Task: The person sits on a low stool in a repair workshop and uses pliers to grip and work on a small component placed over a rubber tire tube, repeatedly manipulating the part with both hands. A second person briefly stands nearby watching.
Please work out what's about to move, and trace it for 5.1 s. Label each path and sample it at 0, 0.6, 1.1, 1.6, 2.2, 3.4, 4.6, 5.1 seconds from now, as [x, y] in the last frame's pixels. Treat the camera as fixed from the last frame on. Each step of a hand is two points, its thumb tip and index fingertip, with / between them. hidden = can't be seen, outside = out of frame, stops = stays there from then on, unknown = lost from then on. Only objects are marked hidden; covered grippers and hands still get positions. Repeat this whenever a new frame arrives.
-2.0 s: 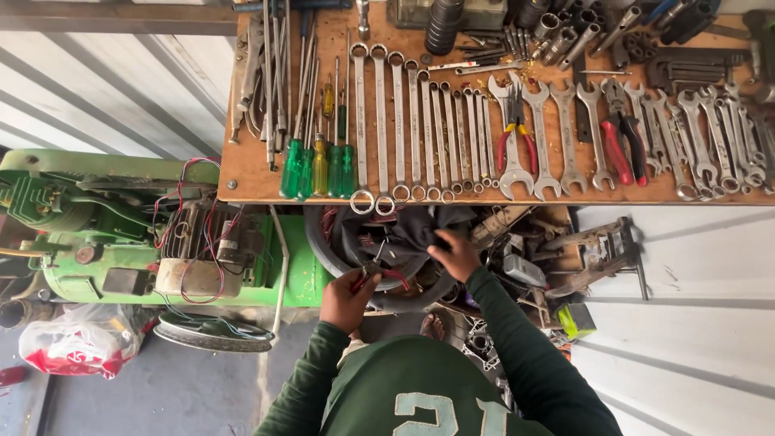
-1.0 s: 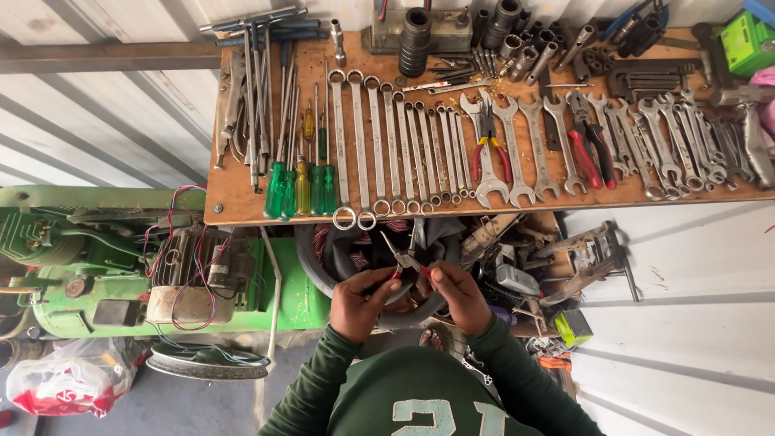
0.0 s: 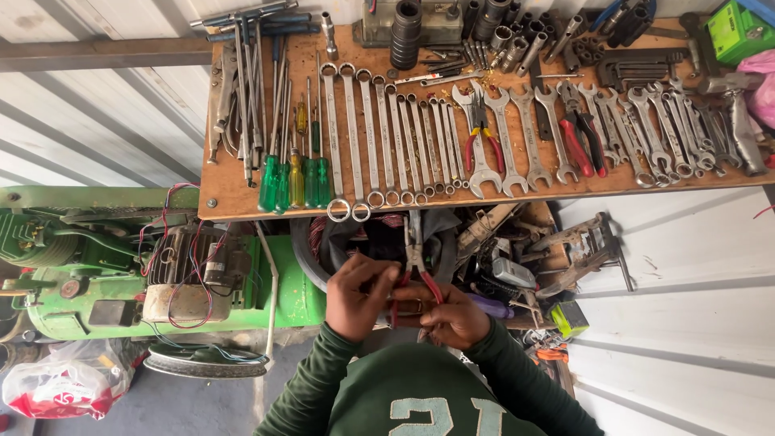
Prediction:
red-handled long-nose pliers: [414, 259] [417, 271] [416, 274] [406, 285] [405, 288] [411, 290] [412, 265] [412, 250]
left hand: [394, 273]/[394, 265] [404, 270]/[417, 256] [404, 270]/[415, 252] [388, 260]/[397, 250] [391, 270]/[396, 257] [393, 269]/[399, 252] stops
right hand: [427, 314]/[401, 291] [430, 322]/[415, 315] [424, 320]/[406, 310] [417, 328]/[403, 328] [418, 329]/[402, 329] [421, 330]/[413, 336] [405, 304]/[419, 286] [424, 275]/[417, 278]

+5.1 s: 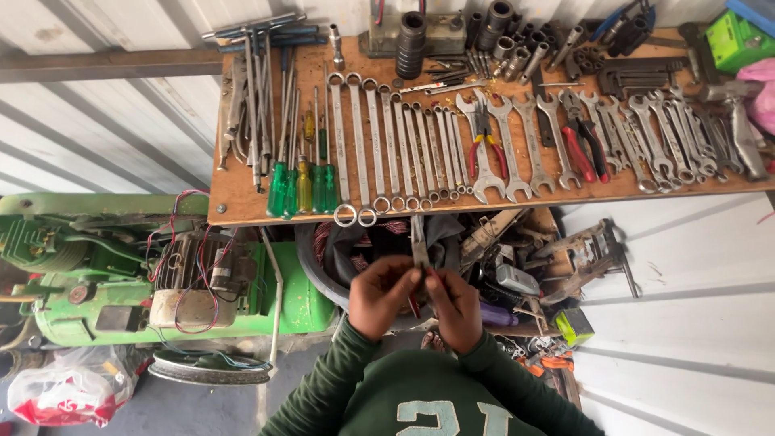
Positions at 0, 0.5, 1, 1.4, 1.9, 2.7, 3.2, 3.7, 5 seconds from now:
red-handled long-nose pliers: [420, 258] [433, 256] [422, 270] [426, 292] [423, 305] [427, 303] [429, 293] [425, 274] [432, 287]
left hand: [411, 274]/[411, 263] [415, 276]/[417, 275] [395, 283]/[398, 276] [398, 303]/[401, 291] [399, 326]/[399, 305] [403, 322]/[403, 304] [406, 312]/[405, 296] [415, 293]/[417, 291] [418, 288]/[417, 279]
right hand: [432, 283]/[425, 286] [434, 282]/[417, 283] [447, 291]/[441, 299] [446, 307]/[445, 296] [445, 314]/[443, 295] [446, 315]/[444, 299] [452, 310]/[449, 290] [444, 295]/[430, 290] [448, 288]/[441, 289]

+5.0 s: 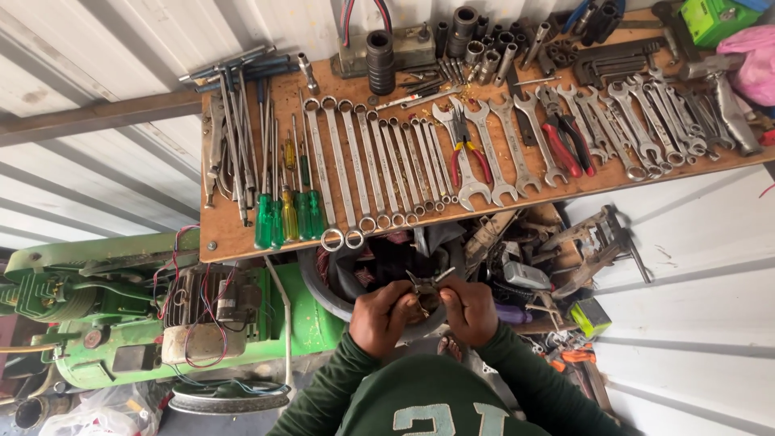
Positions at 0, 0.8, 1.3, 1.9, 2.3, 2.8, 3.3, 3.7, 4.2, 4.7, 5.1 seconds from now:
red-handled long-nose pliers: [426, 292] [424, 285] [426, 292] [428, 290] [426, 292] [425, 278] [421, 278] stops
left hand: [411, 294]/[410, 285] [414, 297]/[420, 291] [414, 301]/[414, 291] [417, 297]/[420, 293] [415, 306]/[417, 302] [389, 267]/[397, 253] [410, 264]/[417, 247] [401, 261]/[409, 245] stops
right hand: [443, 291]/[437, 293] [438, 292]/[427, 308] [443, 299]/[438, 307] [444, 295]/[430, 307] [445, 303]/[439, 316] [435, 293]/[411, 276] [423, 306]/[413, 316] [426, 326]/[413, 319] [428, 330]/[423, 329] stops

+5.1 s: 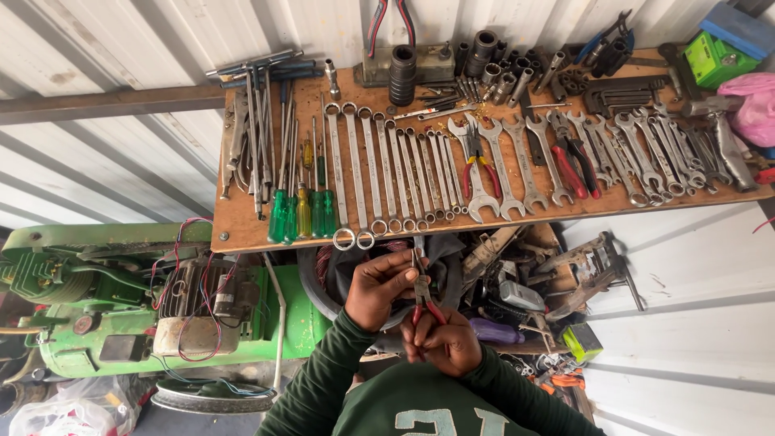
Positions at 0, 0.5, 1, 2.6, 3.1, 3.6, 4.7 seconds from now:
red-handled long-nose pliers: [423, 289] [424, 292] [440, 289] outside outside outside [455, 308]
left hand: [410, 273]/[416, 252] [413, 278]/[419, 257] [439, 289]/[438, 282] outside outside outside [444, 299]/[451, 282]
right hand: [430, 342]/[425, 340] [434, 342]/[423, 340] [461, 330]/[447, 298] unknown

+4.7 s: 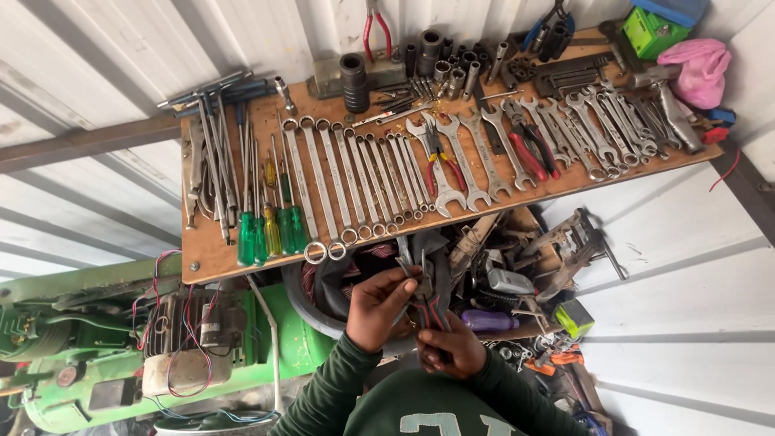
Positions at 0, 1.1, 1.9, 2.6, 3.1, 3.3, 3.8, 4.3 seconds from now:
red-handled long-nose pliers: [425, 294] [473, 333] [467, 323] [432, 319] [423, 323] [426, 324] [429, 309] [421, 309]
dark grey cloth: [431, 248] hidden hidden [413, 297] [407, 315] [357, 299] [407, 313] [405, 310]
left hand: [412, 286]/[417, 270] [380, 320]/[374, 321] [372, 301]/[370, 296] [389, 313]/[407, 296] [390, 295]/[398, 297] [335, 278]/[344, 276] [406, 303]/[407, 296] [399, 297]/[402, 297]
right hand: [425, 333]/[426, 341] [467, 362]/[469, 367] [463, 350]/[465, 357] [427, 345]/[431, 354] [424, 346]/[437, 348] [431, 360]/[439, 360] [431, 334]/[450, 310] [430, 324]/[440, 329]

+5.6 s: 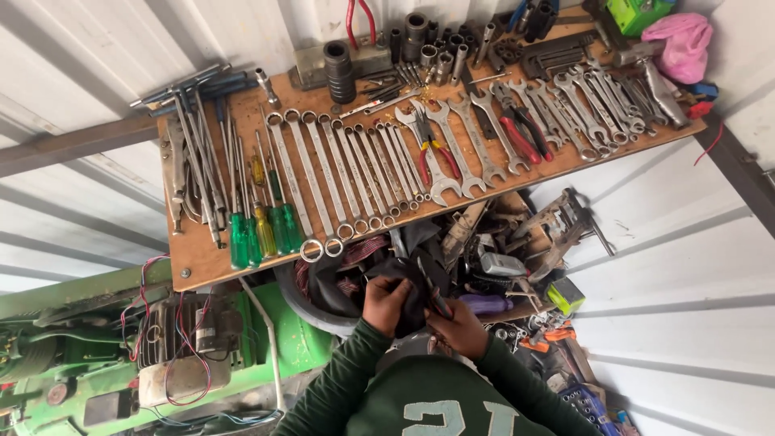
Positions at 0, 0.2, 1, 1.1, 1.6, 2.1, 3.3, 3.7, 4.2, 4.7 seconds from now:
red-handled long-nose pliers: [435, 294] [429, 294] [422, 292] [424, 291] [422, 295] [418, 289] [417, 282] [417, 286] [414, 285] [422, 291]
dark grey cloth: [409, 283] [408, 286] [371, 265] [383, 270] [388, 270] [389, 276] [382, 283] [401, 287] [367, 280] [392, 274]
left hand: [404, 278]/[412, 278] [406, 274]/[408, 278] [388, 279]/[380, 276] [400, 284]/[387, 282] [400, 275]/[387, 284] [387, 266]/[384, 268] [367, 273]/[378, 275] [396, 270]/[399, 276] [350, 278]/[360, 285] [396, 279]/[384, 285]
right hand: [425, 316]/[433, 325] [427, 314]/[429, 310] [420, 309]/[429, 315] [420, 306]/[428, 311] [419, 308]/[421, 301] [424, 304]/[429, 296] [424, 310]/[419, 326] [416, 309]/[426, 310] [420, 307]/[422, 304] [427, 310]/[430, 288]

